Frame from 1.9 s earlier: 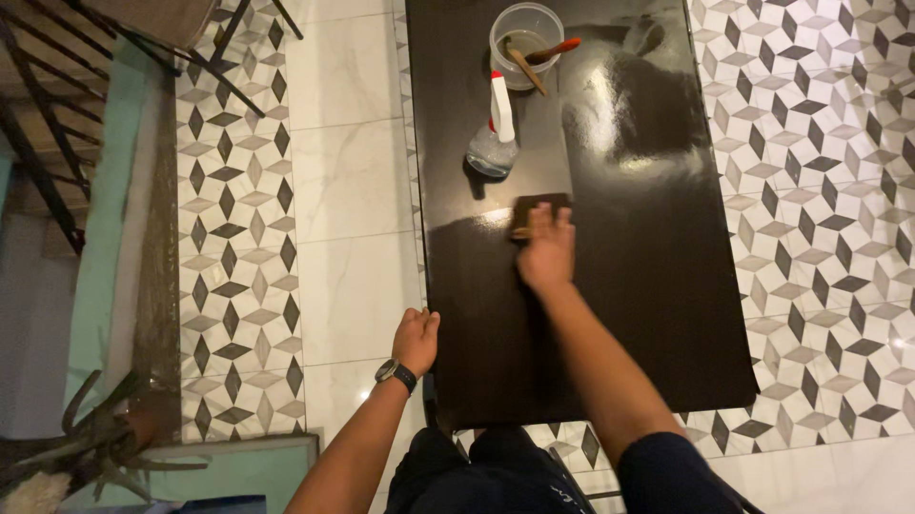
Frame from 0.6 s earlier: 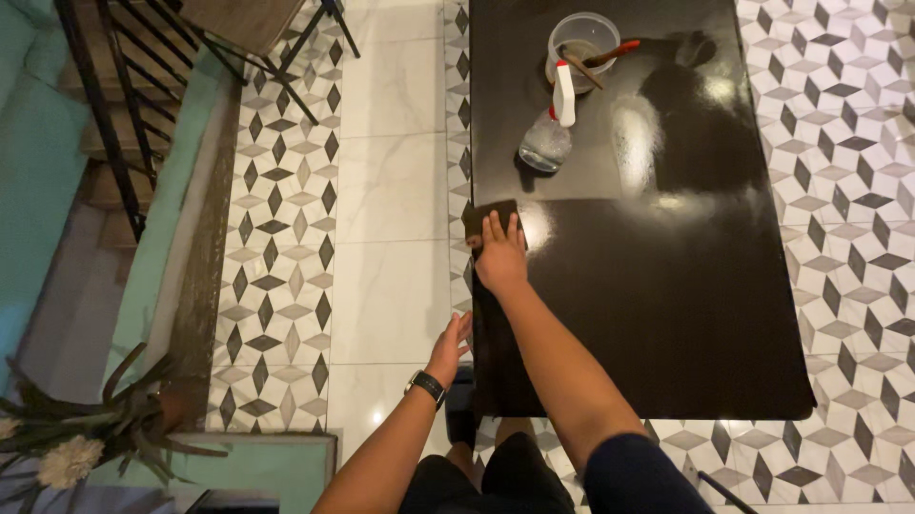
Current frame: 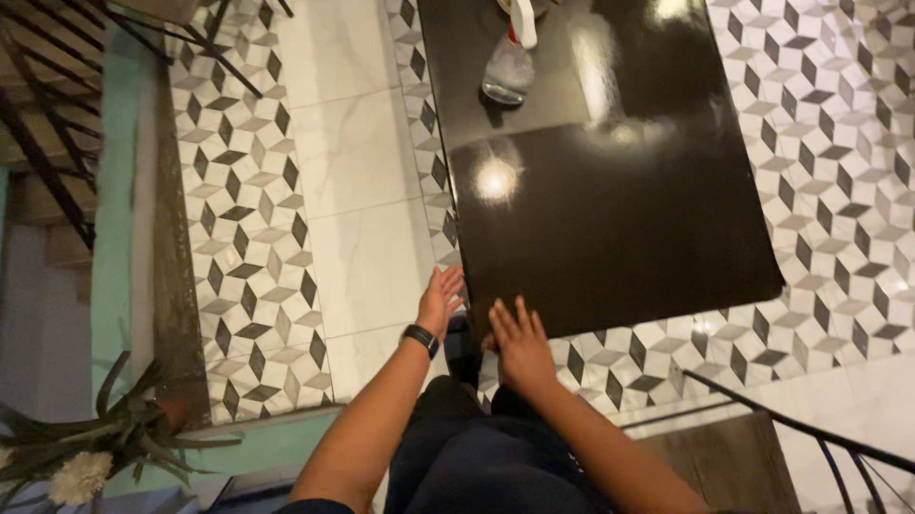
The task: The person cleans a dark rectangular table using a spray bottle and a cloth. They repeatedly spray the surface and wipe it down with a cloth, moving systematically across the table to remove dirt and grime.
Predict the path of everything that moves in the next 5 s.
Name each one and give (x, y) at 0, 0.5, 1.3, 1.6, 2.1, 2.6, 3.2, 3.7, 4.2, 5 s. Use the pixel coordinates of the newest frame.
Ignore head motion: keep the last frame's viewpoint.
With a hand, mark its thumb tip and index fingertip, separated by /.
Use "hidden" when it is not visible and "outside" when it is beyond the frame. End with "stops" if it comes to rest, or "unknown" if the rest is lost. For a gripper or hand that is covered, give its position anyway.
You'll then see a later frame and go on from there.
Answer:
dark brown folded cloth: (495, 323) (618, 304) (649, 277) (543, 292) (632, 151) (545, 144) (468, 147) (605, 129) (541, 284) (647, 287)
left hand: (435, 268)/(456, 266) (465, 297)/(464, 284) (468, 294)/(464, 283) (471, 280)/(464, 277) (476, 271)/(467, 271) (485, 260)/(473, 265) (487, 262)/(469, 265) (486, 267)/(467, 266) (474, 271)/(473, 273) (472, 281)/(472, 284)
right hand: (499, 347)/(496, 314) (618, 335)/(623, 295) (642, 307)/(659, 270) (551, 313)/(541, 276) (633, 177)/(637, 137) (549, 176)/(545, 138) (475, 179)/(468, 143) (605, 160)/(608, 120) (549, 296)/(533, 272) (637, 317)/(651, 281)

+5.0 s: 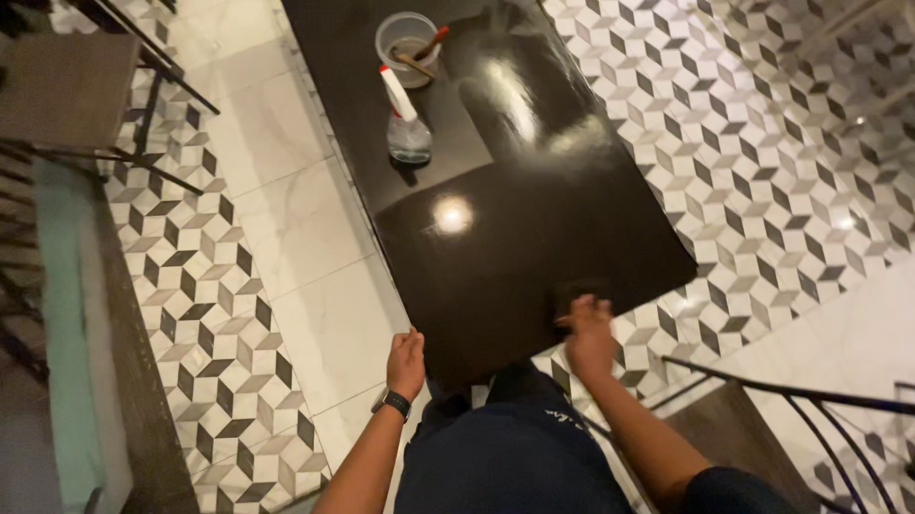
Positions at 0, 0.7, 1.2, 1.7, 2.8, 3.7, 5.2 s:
dark brown folded cloth: (578, 303) (647, 232) (590, 173) (569, 283) (474, 294) (457, 319) (595, 288)
left hand: (419, 335)/(422, 337) (431, 333)/(421, 334) (484, 305)/(459, 295) (520, 292)/(506, 282) (470, 304)/(466, 274) (450, 329)/(457, 313) (590, 302)/(601, 276)
right hand: (577, 332)/(579, 297) (652, 254)/(651, 220) (586, 192)/(588, 158) (601, 290)/(568, 278) (580, 275)/(571, 260) (652, 329)/(650, 316) (699, 272)/(690, 263)

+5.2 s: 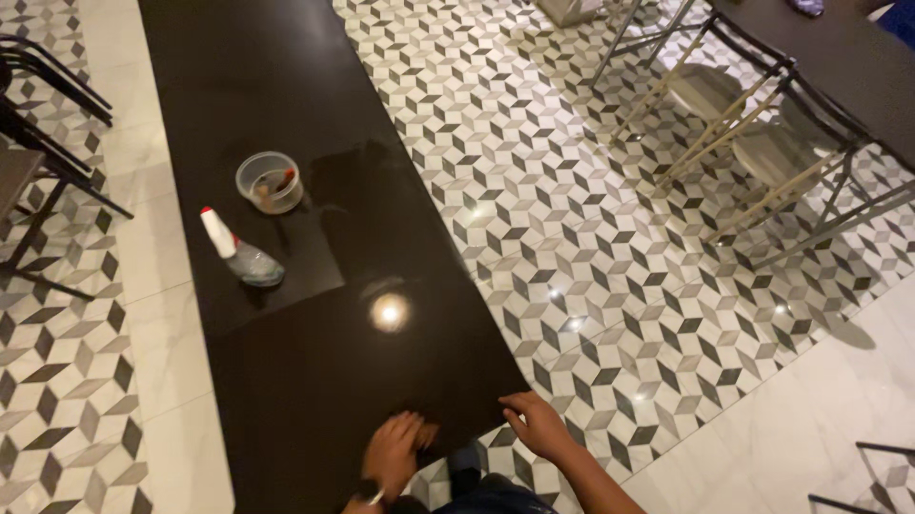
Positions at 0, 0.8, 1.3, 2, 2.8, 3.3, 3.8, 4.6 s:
dark brown folded cloth: (413, 430) (472, 414) (361, 341) (406, 334) (394, 409) (238, 377) (226, 365) (284, 470)
left hand: (408, 445)/(419, 415) (465, 436)/(477, 407) (365, 344)/(372, 336) (412, 348)/(409, 332) (398, 421)/(412, 409) (230, 388)/(238, 366) (220, 368)/(229, 359) (274, 482)/(291, 461)
right hand: (507, 413)/(503, 401) (518, 381)/(511, 371) (530, 397)/(524, 387) (548, 389)/(544, 380) (535, 377)/(531, 368) (474, 402)/(471, 393) (417, 438)/(415, 427) (382, 464)/(382, 451)

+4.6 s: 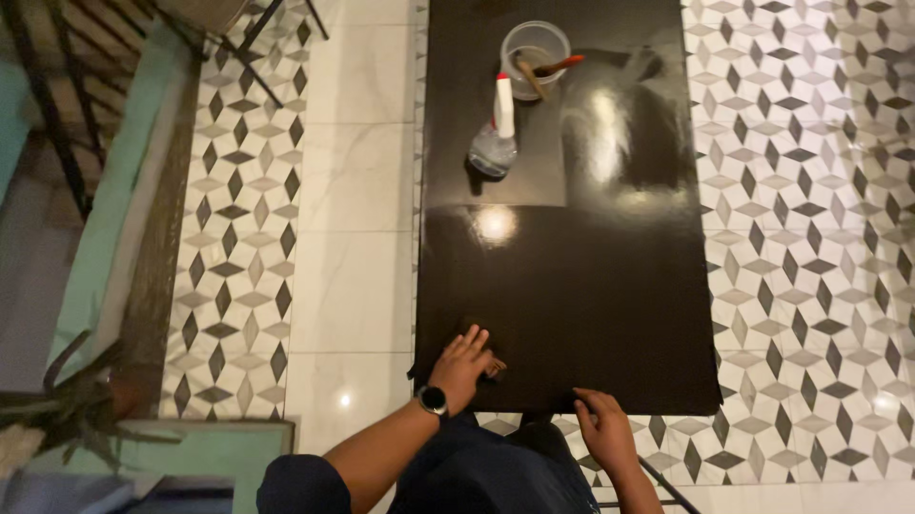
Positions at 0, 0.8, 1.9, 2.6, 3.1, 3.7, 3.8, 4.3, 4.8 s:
dark brown folded cloth: (480, 360) (531, 374) (551, 346) (535, 373) (584, 324) (478, 253) (520, 240) (508, 356) (553, 310)
left hand: (471, 367)/(487, 355) (509, 381)/(535, 375) (539, 349)/(555, 328) (524, 385)/(542, 363) (580, 337)/(590, 317) (475, 254)/(471, 234) (525, 249)/(529, 239) (491, 371)/(508, 378) (544, 315)/(564, 306)
right hand: (578, 403)/(577, 391) (599, 409)/(598, 397) (672, 377)/(663, 365) (662, 415)/(655, 412) (651, 386)/(643, 376) (645, 400)/(641, 392) (640, 406)/(636, 397) (630, 405)/(634, 392) (609, 393)/(612, 379)

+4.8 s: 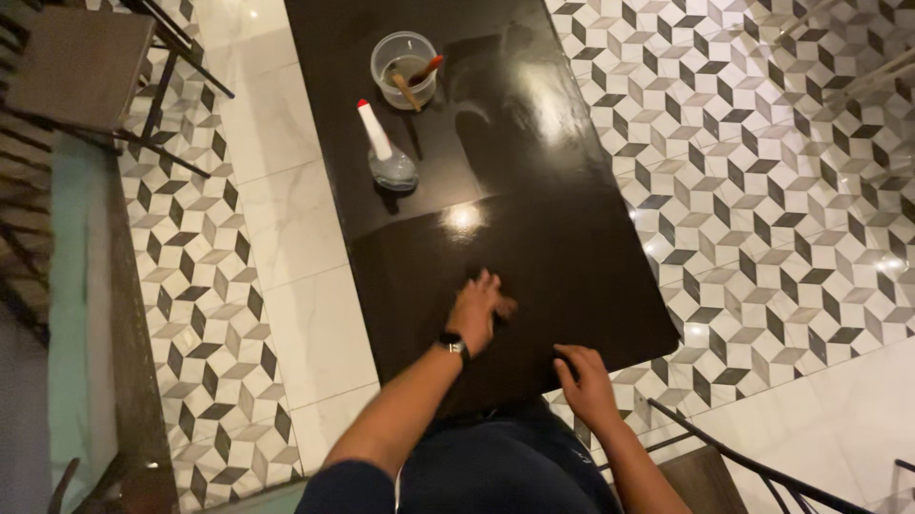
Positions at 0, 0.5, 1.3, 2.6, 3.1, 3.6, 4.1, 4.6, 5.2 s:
dark brown folded cloth: (492, 300) (405, 327) (367, 347) (222, 84) (260, 20) outside outside (282, 3) (246, 119)
spray bottle with white and red trigger: (386, 154) (386, 154) (386, 154) (399, 126) (373, 66) outside outside (345, 104) (291, 162)
clear plastic tub with brushes: (405, 69) (405, 69) (405, 69) (407, 80) (391, 41) outside outside stops
left hand: (485, 308)/(501, 293) (399, 343)/(415, 318) (349, 350)/(365, 339) (203, 85)/(214, 76) (239, 13)/(252, 12) outside outside outside (231, 104)/(253, 108)
right hand: (559, 364)/(560, 350) (547, 338)/(546, 325) (379, 359)/(388, 348) (375, 124)/(401, 108) (342, 58)/(375, 43) outside outside (321, 73)/(359, 79) (262, 127)/(299, 117)

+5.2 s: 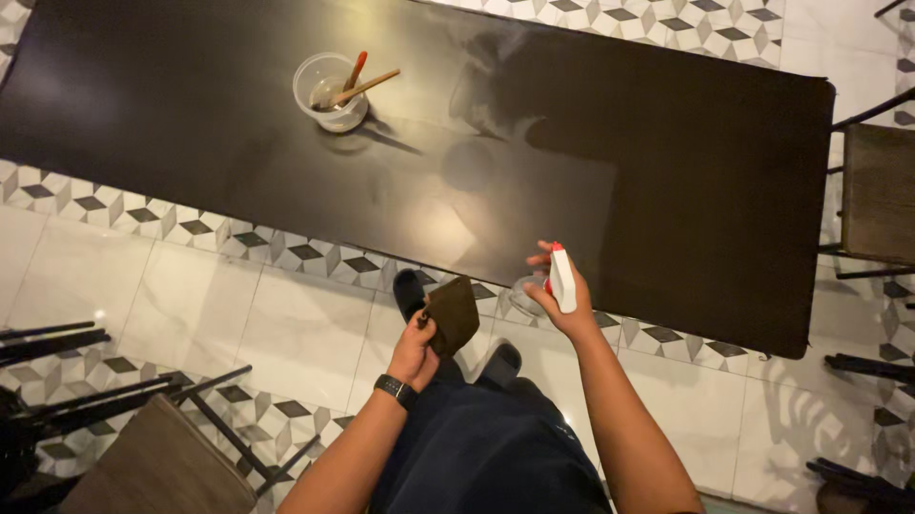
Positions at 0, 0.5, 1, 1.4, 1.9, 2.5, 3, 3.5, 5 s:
dark brown folded cloth: (452, 314) (440, 322) (401, 279) (336, 253) (337, 221) (440, 180) (591, 254) (554, 207) (554, 161)
spray bottle with white and red trigger: (548, 287) (552, 315) (480, 208) (398, 111) (379, 87) stops
left hand: (433, 318)/(439, 303) (423, 328)/(427, 312) (380, 289)/(386, 272) (315, 261)/(322, 243) (313, 223)/(325, 209) (437, 200)/(432, 178) (573, 275)/(593, 264) (554, 215)/(569, 210) (558, 172)/(568, 158)
right hand: (525, 286)/(541, 244) (536, 302)/(547, 275) (460, 204)/(473, 165) (373, 103)/(384, 66) (348, 82)/(369, 32) (546, 200)/(568, 171) (681, 286)/(689, 274) (671, 283)/(673, 274) (698, 304)/(699, 297)

